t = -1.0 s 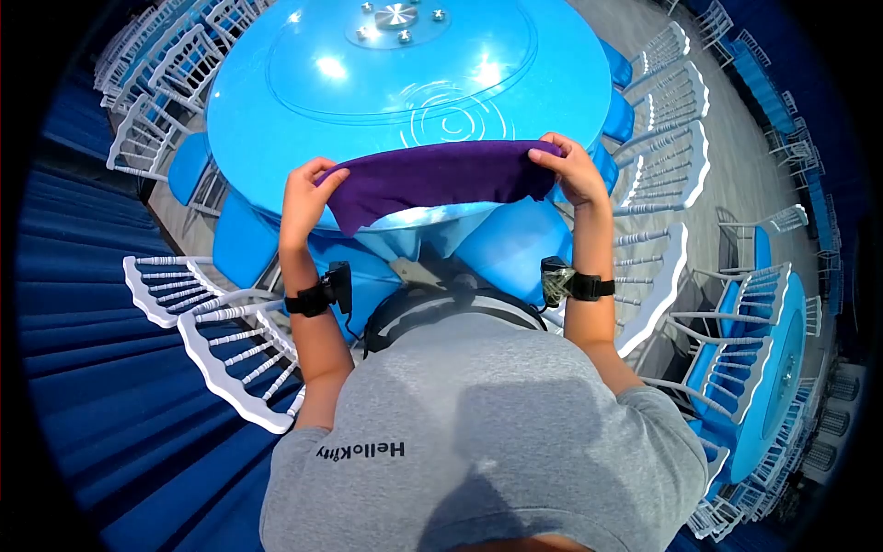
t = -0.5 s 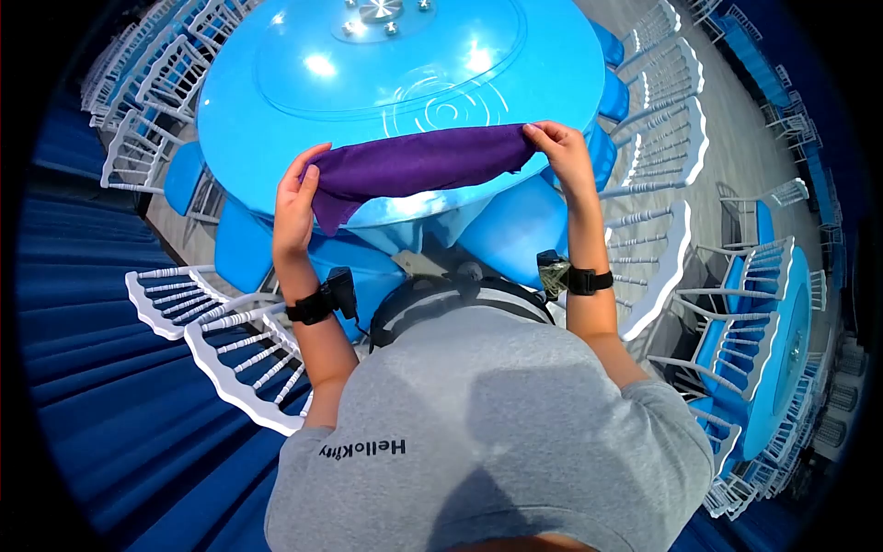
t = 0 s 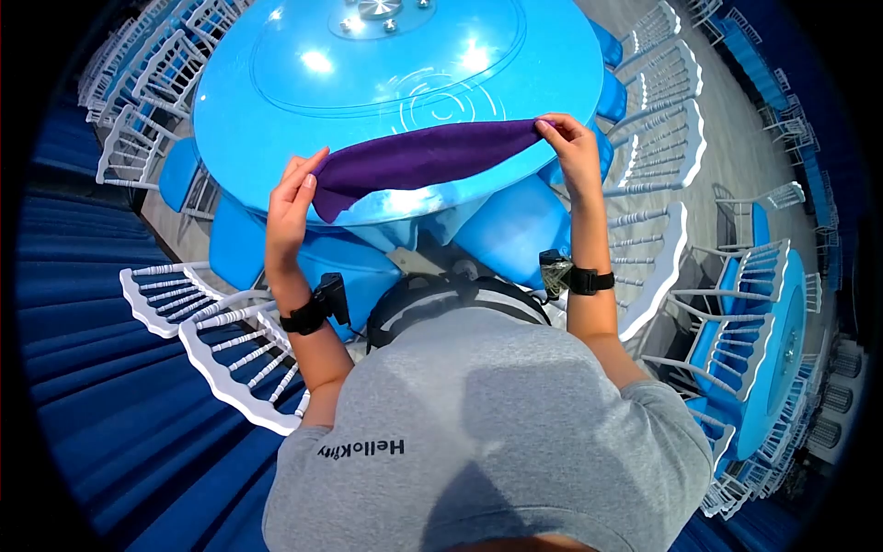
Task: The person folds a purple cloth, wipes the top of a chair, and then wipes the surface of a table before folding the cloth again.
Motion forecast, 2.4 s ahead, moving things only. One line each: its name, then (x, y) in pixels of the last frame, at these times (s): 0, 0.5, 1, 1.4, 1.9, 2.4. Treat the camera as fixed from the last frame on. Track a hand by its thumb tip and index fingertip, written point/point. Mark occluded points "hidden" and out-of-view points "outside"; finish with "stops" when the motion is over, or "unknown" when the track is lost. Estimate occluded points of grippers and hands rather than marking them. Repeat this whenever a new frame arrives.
purple cloth: (425, 156) (417, 171) (419, 163) (433, 170) (427, 166) (457, 187)
left hand: (314, 175)/(323, 148) (310, 176)/(315, 165) (314, 181)/(312, 177) (329, 187)/(331, 178) (414, 138)/(416, 135) (439, 153)/(452, 153)
right hand: (538, 123)/(537, 119) (531, 145)/(529, 138) (538, 139)/(532, 133) (542, 134)/(536, 131) (443, 152)/(438, 138) (440, 156)/(439, 144)

